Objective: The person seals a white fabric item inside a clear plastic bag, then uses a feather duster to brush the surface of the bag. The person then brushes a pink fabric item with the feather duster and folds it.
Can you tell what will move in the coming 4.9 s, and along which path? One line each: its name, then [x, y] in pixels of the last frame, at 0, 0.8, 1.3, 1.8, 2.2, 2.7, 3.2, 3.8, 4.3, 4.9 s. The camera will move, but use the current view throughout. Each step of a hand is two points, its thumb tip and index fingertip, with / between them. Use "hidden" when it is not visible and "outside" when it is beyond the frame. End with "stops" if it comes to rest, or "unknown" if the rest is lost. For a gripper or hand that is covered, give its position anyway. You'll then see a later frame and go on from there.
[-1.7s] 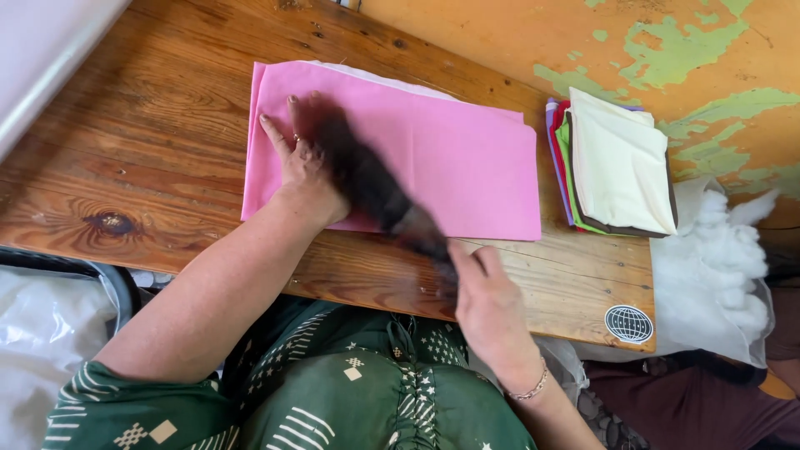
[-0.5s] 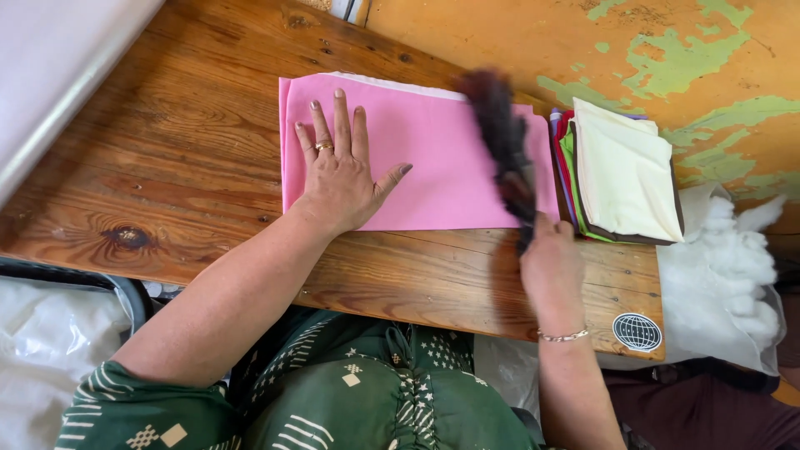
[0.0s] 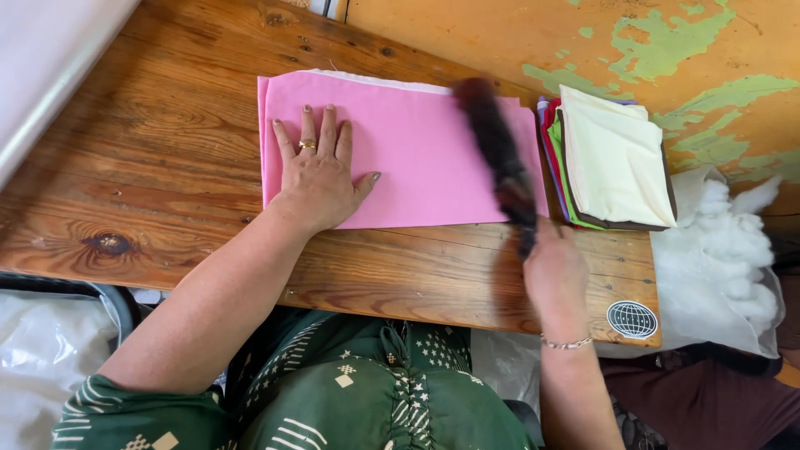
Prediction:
pink fabric cushion cover: [402, 153] [396, 151] [419, 224] [383, 161] [378, 163] [404, 206] [388, 189] [393, 182] stops
dark feather duster: [502, 160] [532, 160] [622, 140] [651, 152] [583, 152] [564, 160] [464, 173] [450, 127] [435, 209] [533, 209]
left hand: [371, 174]/[344, 125] [353, 103]/[341, 109] [426, 192]/[420, 179] [373, 109]/[354, 62] [462, 282]/[453, 212] [496, 350]/[498, 322] [390, 174]/[363, 113] [386, 154]/[368, 82] [383, 140]/[366, 101] [370, 138]/[341, 93]
right hand: [536, 246]/[533, 221] [558, 243]/[557, 226] [621, 255]/[627, 236] [655, 262]/[665, 246] [607, 257]/[612, 240] [595, 255]/[597, 241] [520, 248]/[517, 224] [494, 214]/[490, 191] [497, 282]/[502, 252] [570, 296]/[566, 265]

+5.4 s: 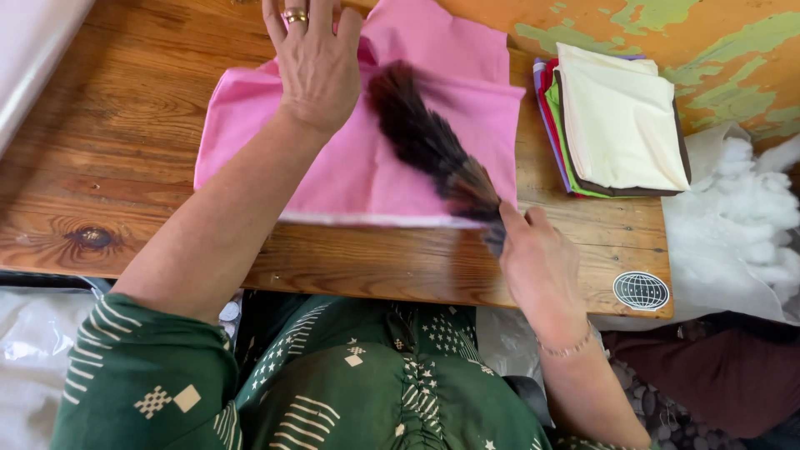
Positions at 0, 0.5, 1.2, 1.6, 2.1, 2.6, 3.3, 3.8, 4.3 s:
pink fabric cushion cover: [369, 131] [370, 100] [371, 102] [384, 102] [378, 107] [370, 116] [365, 144] [376, 131] [387, 108]
dark feather duster: [438, 153] [382, 204] [525, 163] [556, 121] [544, 128] [545, 145] stops
left hand: [336, 41]/[344, 24] [328, 68]/[334, 86] [368, 127]/[336, 99] [403, 178]/[400, 166] [404, 158]/[405, 162] [340, 75]/[348, 83] [408, 196]/[394, 129] [328, 143]/[320, 109] [361, 109]/[370, 110]
right hand: [520, 234]/[506, 206] [476, 258]/[462, 230] [560, 253]/[557, 226] [578, 222]/[576, 186] [506, 218]/[529, 180] [441, 224]/[443, 226] [465, 151]/[460, 138] [511, 117]/[502, 113] [388, 171]/[417, 140]

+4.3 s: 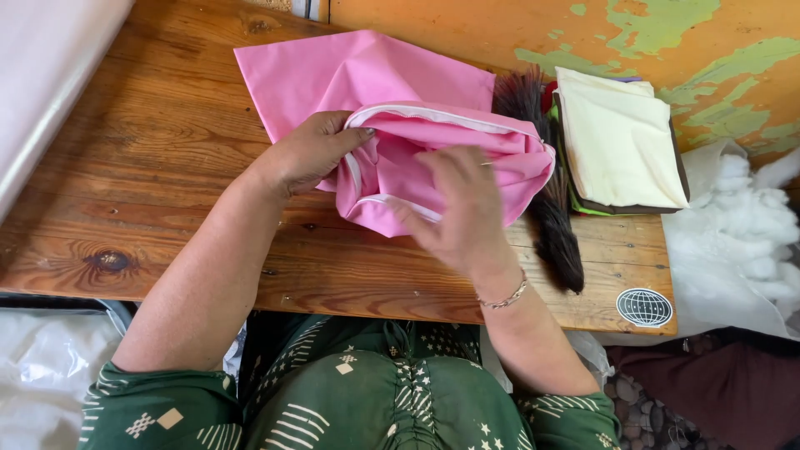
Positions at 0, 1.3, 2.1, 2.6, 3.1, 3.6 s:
pink fabric cushion cover: [394, 131] [408, 173] [421, 151] [395, 138] [416, 176] [486, 192]
left hand: [368, 133]/[377, 133] [432, 214]/[416, 148] [375, 136]/[362, 117] [404, 165]/[409, 162] [406, 165]/[402, 154] [483, 217]/[486, 213]
right hand: [396, 194]/[424, 163] [481, 155]/[478, 169] [505, 138]/[516, 89] [400, 197]/[406, 173] [550, 295]/[548, 269] [593, 379]/[580, 382]

